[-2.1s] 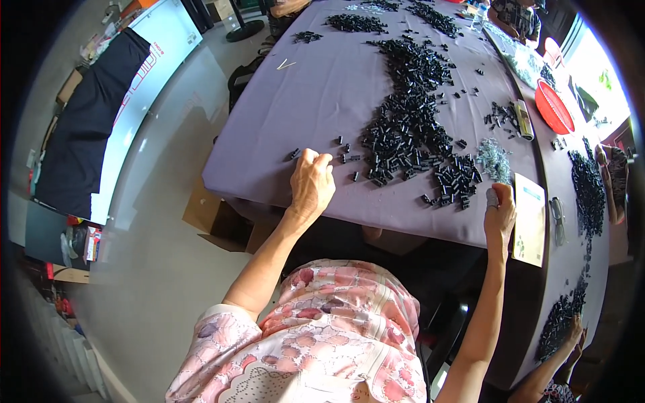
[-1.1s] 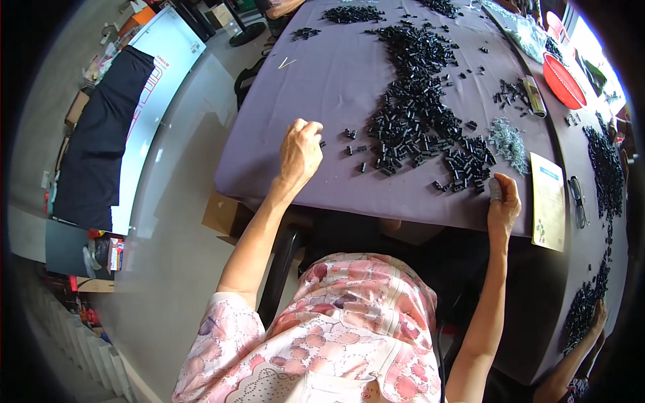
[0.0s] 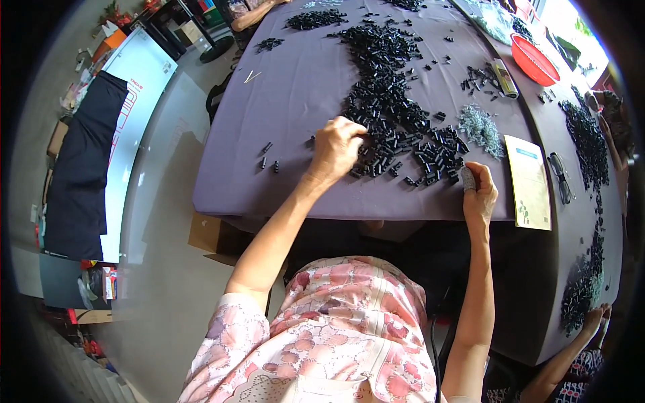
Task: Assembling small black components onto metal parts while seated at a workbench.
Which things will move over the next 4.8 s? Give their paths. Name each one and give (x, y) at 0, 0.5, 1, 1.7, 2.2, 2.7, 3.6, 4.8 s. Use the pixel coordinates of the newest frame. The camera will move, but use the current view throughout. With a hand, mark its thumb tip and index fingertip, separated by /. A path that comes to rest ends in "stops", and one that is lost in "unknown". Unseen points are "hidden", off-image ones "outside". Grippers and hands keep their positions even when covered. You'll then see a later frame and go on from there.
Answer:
small black plastic sleeve: hidden hidden (324, 158) (359, 179) (375, 195) (370, 191) hidden (349, 171)
left hand: (357, 138)/(361, 132) (315, 157)/(315, 154) (322, 156)/(319, 152) (354, 181)/(362, 173) (372, 194)/(374, 190) (369, 194)/(372, 180) (366, 197)/(363, 176) (348, 177)/(348, 168)
right hand: (473, 186)/(469, 165) (471, 185)/(469, 165) (474, 181)/(470, 164) (410, 206)/(396, 182) (396, 205)/(388, 188) (387, 208)/(381, 192) (380, 214)/(368, 192) (381, 173)/(369, 160)

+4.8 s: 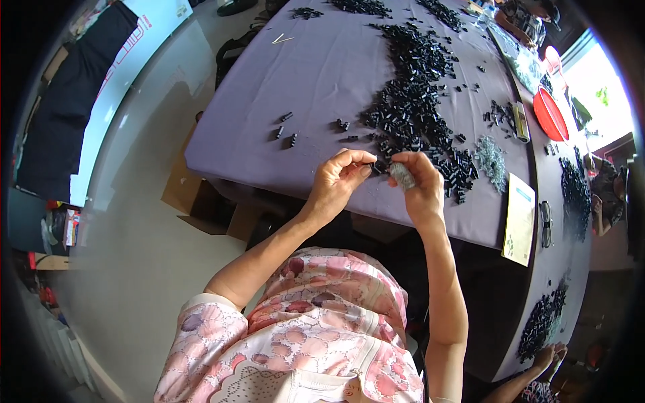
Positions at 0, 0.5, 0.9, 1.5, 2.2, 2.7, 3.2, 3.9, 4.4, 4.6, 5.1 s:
small black plastic sleeve: (371, 165) (393, 190) (394, 193) (393, 189) (389, 192) (396, 207) (400, 209) (353, 160) hidden hidden hidden
small black plastic insert: (388, 167) (397, 193) (399, 194) (395, 195) (390, 199) (393, 214) (395, 215) hidden hidden hidden hidden
left hand: (369, 171)/(371, 162) (385, 191)/(387, 187) (386, 191)/(390, 186) (385, 191)/(393, 180) (384, 190)/(389, 175) (387, 204)/(390, 180) (388, 207)/(394, 183) (348, 164)/(345, 160) (325, 148)/(324, 144) (319, 141)/(318, 138) (334, 126)/(333, 119)
right hand: (400, 176)/(393, 160) (404, 210)/(403, 191) (408, 209)/(404, 192) (408, 216)/(405, 199) (396, 216)/(394, 194) (374, 226)/(385, 196) (377, 224)/(391, 200) (484, 185)/(486, 181) (483, 171)/(479, 166) (483, 172)/(483, 165) (485, 181)/(484, 173)

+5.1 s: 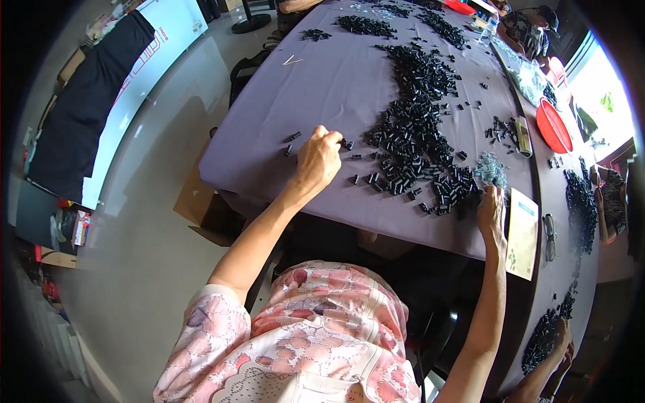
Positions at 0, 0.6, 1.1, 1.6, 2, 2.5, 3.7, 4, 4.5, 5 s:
small black plastic sleeve: hidden hidden (364, 169) (371, 163) (389, 197) (391, 209) (357, 164) (382, 189) (395, 211) (397, 209)
small black plastic insert: hidden hidden hidden hidden hidden hidden hidden (395, 193) (399, 214) (399, 216)
left hand: (339, 146)/(338, 138) (362, 155)/(362, 151) (360, 168)/(361, 164) (366, 166)/(367, 162) (384, 199)/(388, 192) (388, 212)/(393, 207) (357, 169)/(362, 163) (377, 191)/(385, 187) (388, 207)/(393, 208) (391, 210)/(402, 200)
right hand: (487, 197)/(486, 189) (488, 205)/(488, 195) (489, 207)/(489, 193) (490, 201)/(492, 194) (410, 226)/(402, 198) (405, 231)/(402, 209) (397, 163)/(390, 151) (407, 215)/(399, 191) (411, 233)/(407, 215) (403, 232)/(404, 218)

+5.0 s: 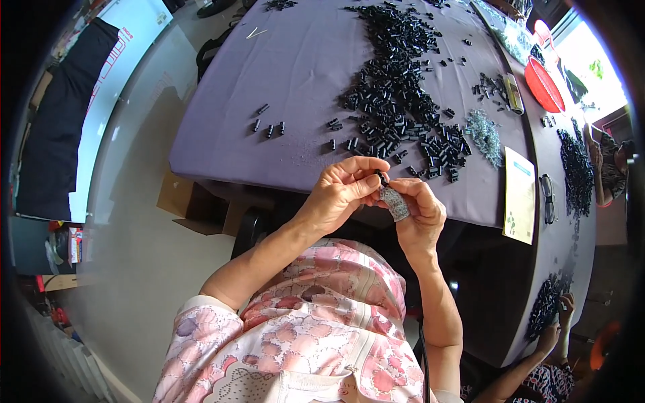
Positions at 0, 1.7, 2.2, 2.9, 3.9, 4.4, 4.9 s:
small black plastic sleeve: (381, 176) (381, 195) (364, 164) hidden (291, 129) stops
small black plastic insert: (385, 183) (378, 201) hidden hidden hidden hidden hidden
left hand: (375, 177)/(386, 166) (372, 195)/(386, 172) (357, 170)/(354, 159) (300, 133)/(304, 127) (412, 127)/(415, 126) (481, 141)/(485, 130) (479, 136)/(483, 133)
right hand: (392, 201)/(391, 185) (372, 204)/(378, 186) (464, 170)/(464, 158) (495, 176)/(496, 163) (490, 174)/(497, 164) (481, 184)/(489, 172) (486, 184)/(493, 174)

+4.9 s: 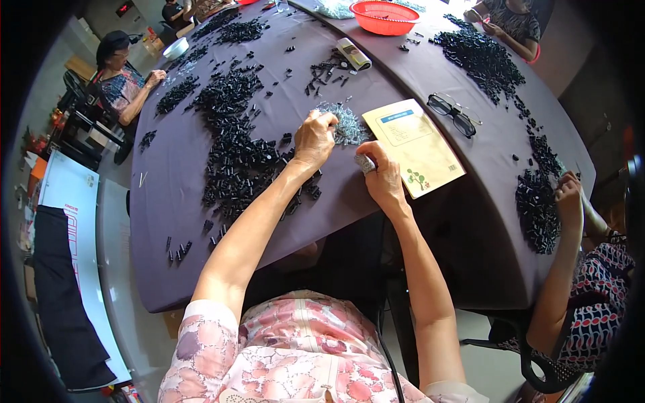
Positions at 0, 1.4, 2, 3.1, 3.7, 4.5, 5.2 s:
small black plastic sleeve: hidden (253, 239) (252, 247) (213, 241) (213, 241) (215, 241) (237, 233)
left hand: (332, 129)/(334, 122) (245, 239)/(249, 233) (245, 247)/(245, 238) (204, 242)/(205, 238) (206, 240)/(206, 237) (207, 241)/(207, 236) (227, 235)/(229, 228)
right hand: (367, 164)/(362, 152) (282, 250)/(254, 239) (280, 259)/(258, 247) (265, 221)/(247, 218) (264, 194)/(249, 192) (245, 200)/(233, 196) (260, 236)/(246, 226)

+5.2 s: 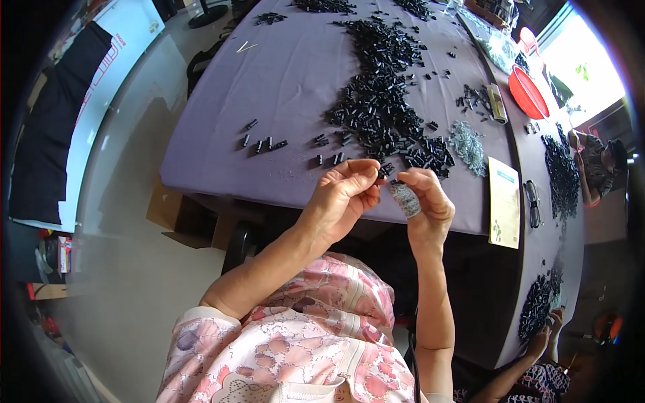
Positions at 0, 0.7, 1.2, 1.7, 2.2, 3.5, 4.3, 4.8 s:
small black plastic sleeve: (380, 175) (378, 186) (377, 190) (374, 192) (381, 186) (379, 195) (375, 201) (341, 175)
small black plastic insert: (394, 182) (384, 189) (385, 190) (386, 191) (387, 192) (381, 205) (376, 207) hidden
left hand: (368, 169)/(372, 164) (367, 178)/(369, 173) (369, 180)/(369, 180) (369, 179)/(367, 183) (370, 186)/(377, 175) (371, 189)/(367, 167) (365, 200)/(366, 175) (339, 173)/(336, 165)
right hand: (400, 193)/(400, 177) (389, 209)/(389, 190) (393, 213)/(386, 194) (389, 214)/(380, 197) (396, 211)/(394, 197) (371, 213)/(382, 176) (366, 214)/(371, 194) (460, 168)/(458, 159)

